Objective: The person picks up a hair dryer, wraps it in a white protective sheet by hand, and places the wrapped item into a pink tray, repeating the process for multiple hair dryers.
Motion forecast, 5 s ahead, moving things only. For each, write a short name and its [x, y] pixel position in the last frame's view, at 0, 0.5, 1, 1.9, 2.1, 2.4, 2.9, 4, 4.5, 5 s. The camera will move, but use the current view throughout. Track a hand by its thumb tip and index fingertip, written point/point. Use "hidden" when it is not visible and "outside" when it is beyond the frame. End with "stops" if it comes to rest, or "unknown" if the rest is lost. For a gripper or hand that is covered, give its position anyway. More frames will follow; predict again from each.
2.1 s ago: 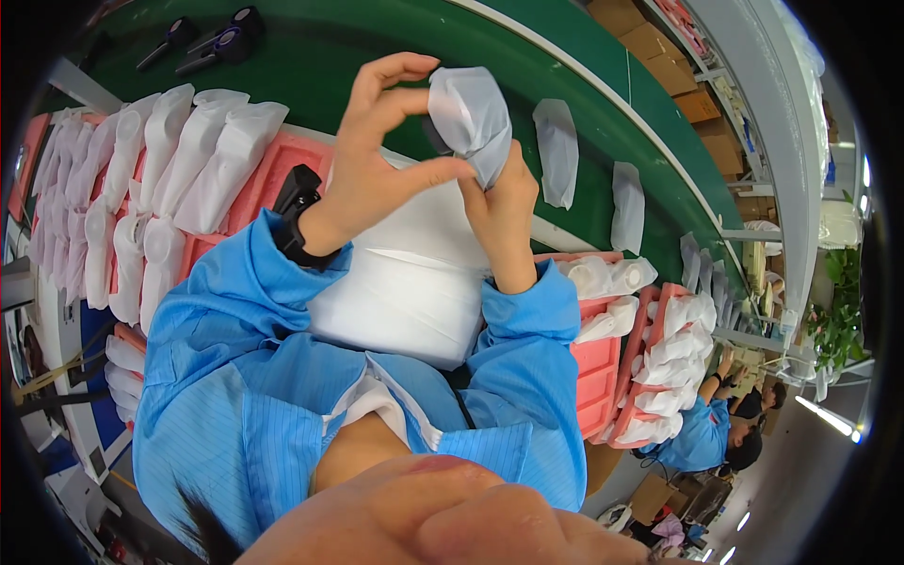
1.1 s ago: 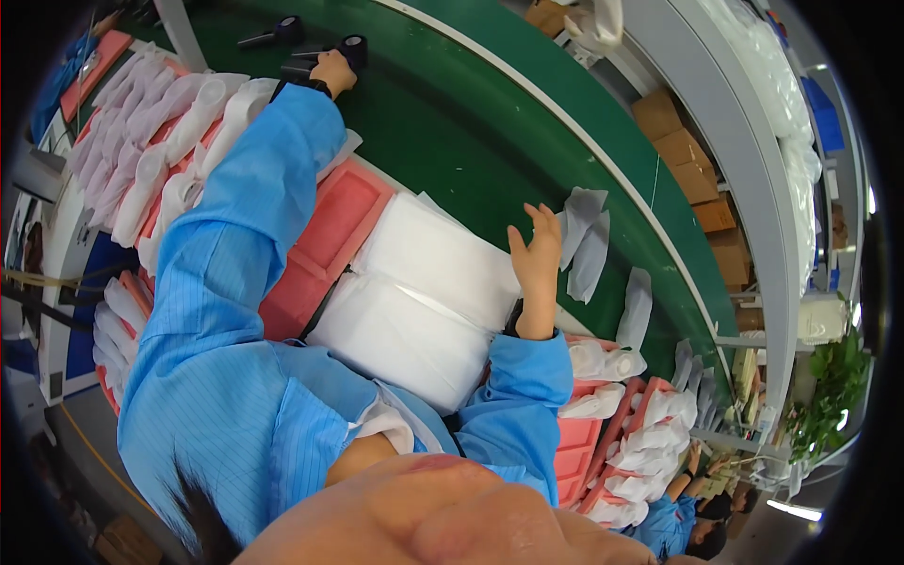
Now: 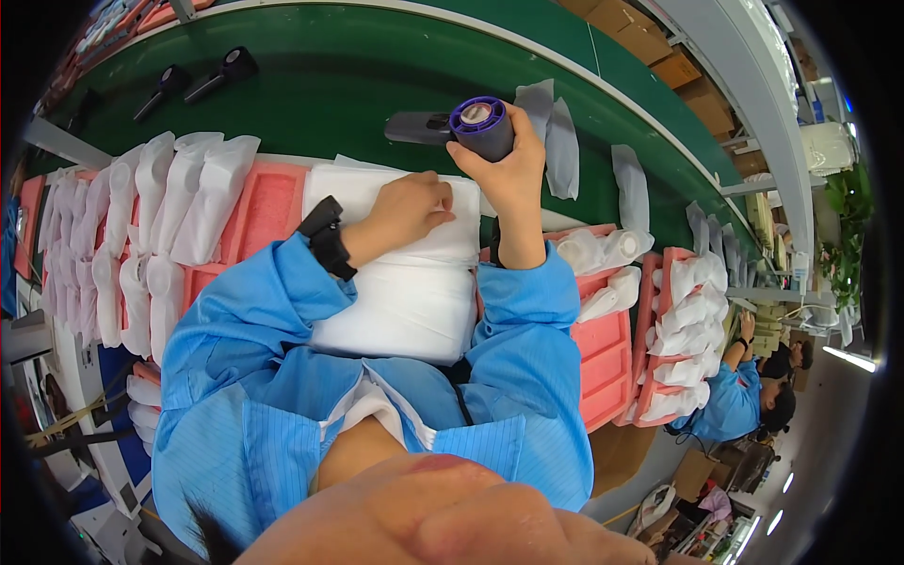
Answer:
dark hair dryer with purple ring: [459, 129] [416, 161] [387, 167] [420, 123] [509, 136] [473, 144] [399, 115] [316, 118] [346, 117] [442, 88]
dark hair dryer with purple ring: [226, 72] [226, 72] [226, 72] [226, 72] [226, 72] [226, 72] [226, 72] [226, 72] [226, 72] [293, 68]
white protective sleeve: hidden hidden hidden [401, 216] [412, 215] [405, 196] [389, 115] [355, 118] [381, 117] [447, 89]
left hand: [445, 216]/[439, 197] [429, 172]/[442, 116] [373, 128]/[398, 104] [446, 219]/[444, 206] [439, 202]/[435, 200] [425, 176]/[421, 175] [394, 128]/[393, 122] [396, 152]/[407, 113] [412, 158]/[401, 142] [325, 64]/[309, 52]
right hand: [451, 144]/[486, 106] [413, 191]/[433, 134] [394, 195]/[412, 143] [482, 167]/[523, 119] [563, 181]/[595, 124] [537, 193]/[554, 129] [472, 160]/[497, 110] [402, 177]/[433, 112] [411, 167]/[421, 134] [460, 138]/[475, 113]

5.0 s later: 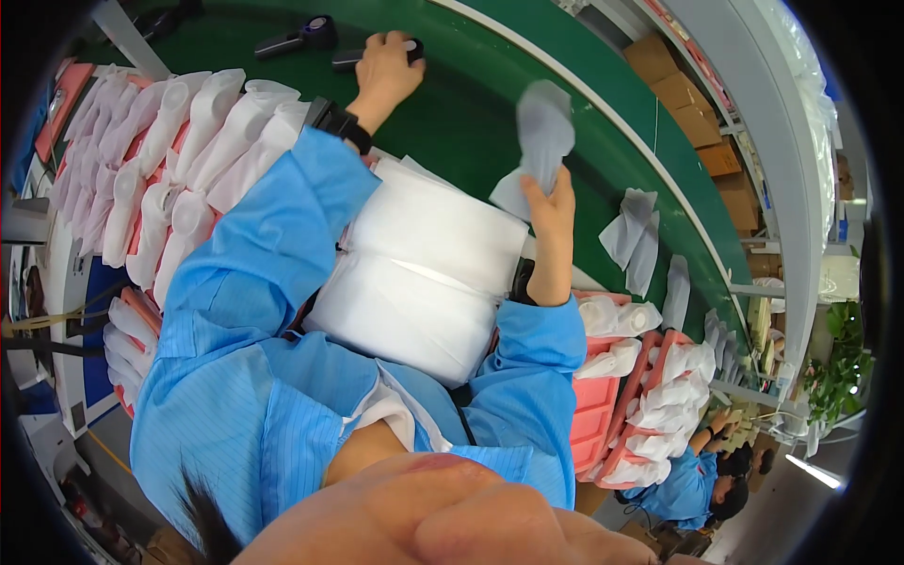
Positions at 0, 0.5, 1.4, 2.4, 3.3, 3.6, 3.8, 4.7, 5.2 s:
dark hair dryer with purple ring: [544, 138] [640, 218] stops
dark hair dryer with purple ring: [387, 55] [475, 124] [563, 187] [569, 217] [516, 181] [528, 188] [539, 185] [551, 163] [508, 149]
white protective sleeve: [544, 138] [640, 218] stops
white protective sleeve: hidden hidden [441, 224] [484, 204] [458, 166] [488, 154] [506, 174] [535, 156] [504, 148]
left hand: [415, 62]/[404, 45] [441, 143]/[461, 115] [489, 251]/[487, 234] [491, 187]/[486, 190] [476, 154]/[477, 152] [484, 183]/[487, 174] [491, 226]/[503, 212] [488, 185]/[488, 154] [429, 97]/[423, 79]
right hand: [522, 179]/[540, 159] [498, 178]/[536, 142] [525, 190]/[575, 162] [547, 242]/[592, 190] [466, 206]/[519, 153] [459, 200]/[496, 148] [485, 193]/[523, 150] [484, 193]/[510, 169] [490, 191]/[506, 173]

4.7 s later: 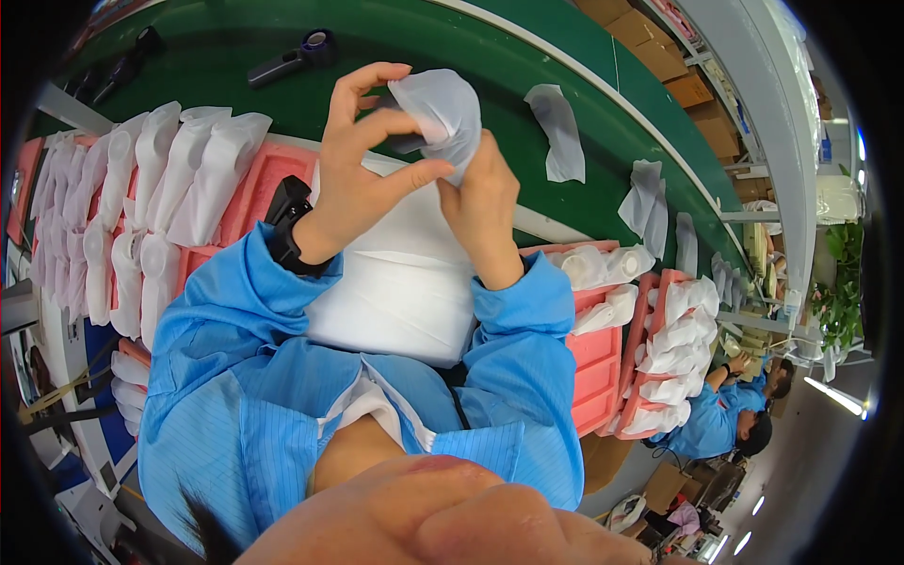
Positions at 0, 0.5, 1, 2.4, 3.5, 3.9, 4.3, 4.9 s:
dark hair dryer with purple ring: [441, 121] [434, 113] [562, 155] stops
dark hair dryer with purple ring: [299, 55] [299, 55] [299, 55] [484, 126] [498, 163] [454, 146] [499, 142] [462, 136]
white protective sleeve: [444, 116] [433, 113] [562, 155] stops
white protective sleeve: hidden hidden hidden [401, 196] [440, 141] [432, 110] [462, 132] [477, 129]
left hand: [435, 156]/[426, 123] [363, 78]/[353, 62] [310, 90]/[289, 55] [467, 211]/[461, 196] [428, 110]/[426, 119] [433, 122]/[441, 95] [464, 196]/[501, 166] [435, 166]/[437, 105]
right hand: [439, 163]/[461, 133] [449, 159]/[462, 137] [478, 143]/[486, 111] [477, 149]/[509, 113] [512, 184]/[532, 133] [453, 166]/[466, 114] [470, 151]/[516, 106] [430, 196]/[441, 144]

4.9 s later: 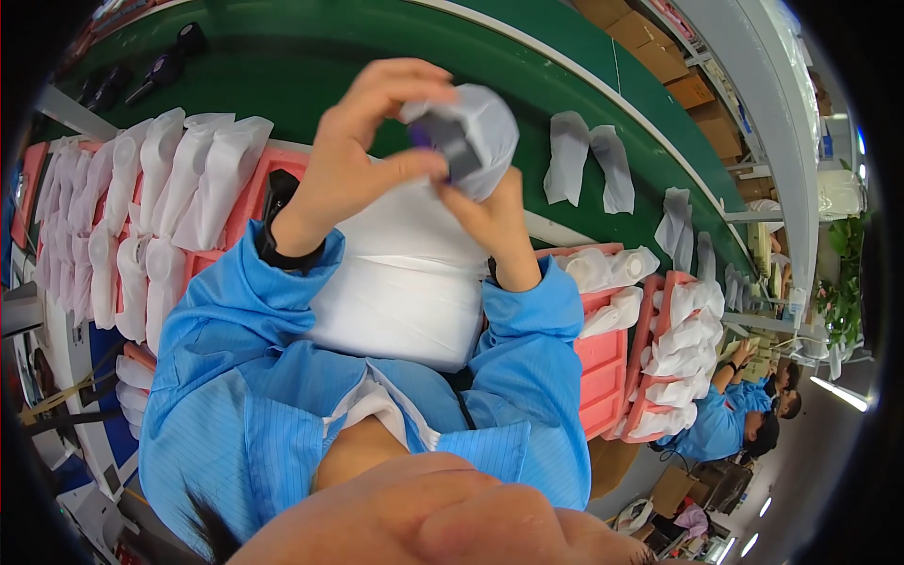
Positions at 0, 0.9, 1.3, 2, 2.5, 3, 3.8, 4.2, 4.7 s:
dark hair dryer with purple ring: [463, 141] [452, 121] [486, 128] [580, 177] stops
dark hair dryer with purple ring: [157, 76] [157, 76] [176, 68] [188, 63] [389, 118] [518, 130] [550, 166] [475, 151] [445, 157]
white protective sleeve: [477, 134] [451, 121] [485, 128] [580, 177] stops
white protective sleeve: hidden hidden hidden hidden hidden [405, 208] [419, 194] [413, 147] [410, 140]
left hand: [437, 172]/[438, 111] [423, 102]/[411, 96] [447, 128]/[438, 116] [199, 68]/[175, 54] [393, 144]/[409, 93] [467, 213]/[464, 190] [451, 166]/[445, 170] [424, 122]/[421, 124] [426, 133]/[425, 129]
right hand: [432, 201]/[443, 150] [456, 167]/[464, 141] [498, 154]/[497, 123] [468, 160]/[468, 130] [434, 172]/[452, 121] [512, 161]/[546, 119] [569, 209]/[589, 143] [486, 185]/[502, 132] [444, 179]/[463, 128]

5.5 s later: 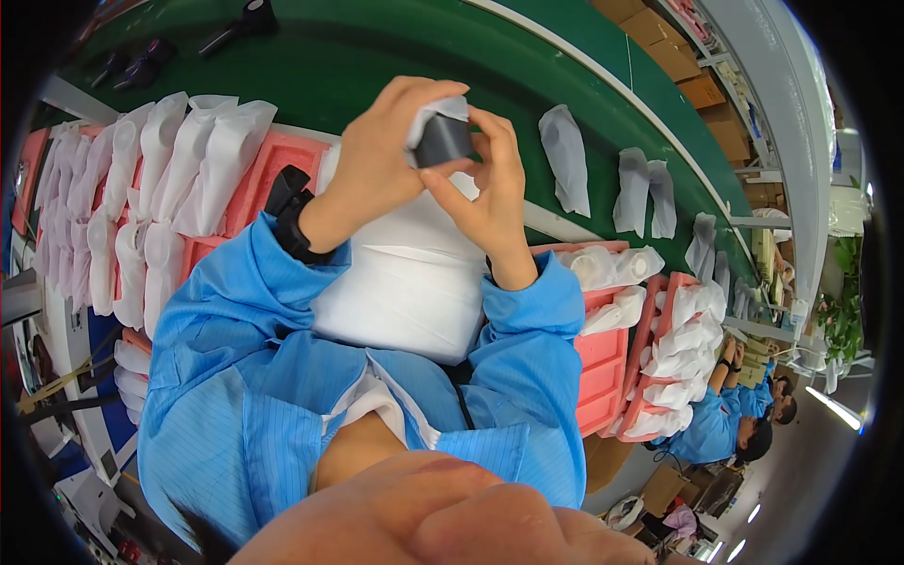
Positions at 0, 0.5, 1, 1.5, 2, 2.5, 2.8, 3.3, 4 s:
dark hair dryer with purple ring: [442, 137] [469, 112] [431, 113] [493, 98] [519, 95] stops
dark hair dryer with purple ring: [244, 24] [244, 24] [244, 24] [267, 22] [405, 40] [520, 161] [539, 156] [519, 132] [533, 167]
white protective sleeve: [435, 119] [486, 111] [443, 113] [494, 98] [519, 95] stops
white protective sleeve: hidden hidden hidden hidden hidden hidden hidden [411, 190] [444, 164]
left hand: [450, 156]/[463, 91] [444, 146]/[433, 88] [443, 80]/[425, 74] [280, 13]/[267, 6] [353, 71]/[366, 49] [434, 165]/[458, 132] [445, 169]/[475, 123] [475, 213]/[465, 196] [455, 137]/[452, 142]
right hand: [429, 175]/[471, 108] [447, 167]/[463, 130] [455, 156]/[470, 126] [516, 141]/[529, 109] [482, 127]/[518, 92] [510, 174]/[557, 100] [521, 179]/[562, 116] [516, 153]/[551, 114] [536, 191]/[562, 136]

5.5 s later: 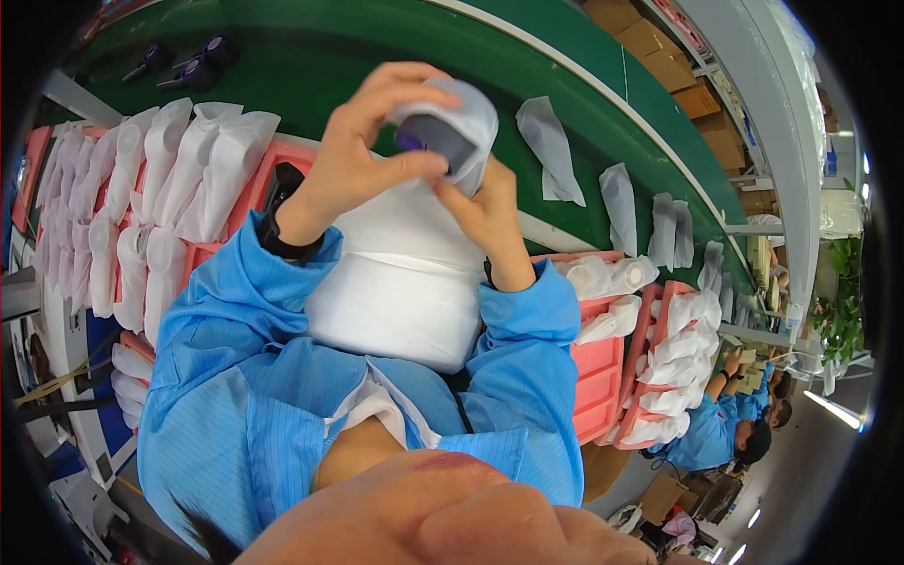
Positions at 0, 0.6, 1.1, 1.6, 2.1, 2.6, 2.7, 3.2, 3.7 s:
dark hair dryer with purple ring: [446, 134] [376, 119] [525, 139] [562, 124] stops
dark hair dryer with purple ring: [188, 76] [188, 76] [207, 67] [223, 59] [476, 149] [542, 145] [542, 147] [561, 173] [471, 155]
white protective sleeve: [463, 124] [412, 115] [529, 138] [562, 124] stops
white protective sleeve: hidden hidden hidden hidden [414, 212] [414, 212] [414, 212] [431, 185] [434, 132]
left hand: [438, 174]/[441, 108] [415, 71]/[406, 63] [272, 38]/[260, 24] [233, 65]/[226, 51] [478, 176]/[477, 128] [468, 226]/[463, 209] [465, 223]/[459, 210] [451, 156]/[444, 160] [425, 129]/[434, 128]
right hand: [428, 182]/[450, 144] [458, 160]/[466, 142] [502, 147]/[524, 106] [486, 152]/[502, 116] [471, 160]/[498, 117] [527, 168]/[570, 133] [527, 171]/[569, 133] [557, 203]/[595, 152] [456, 170]/[478, 120]

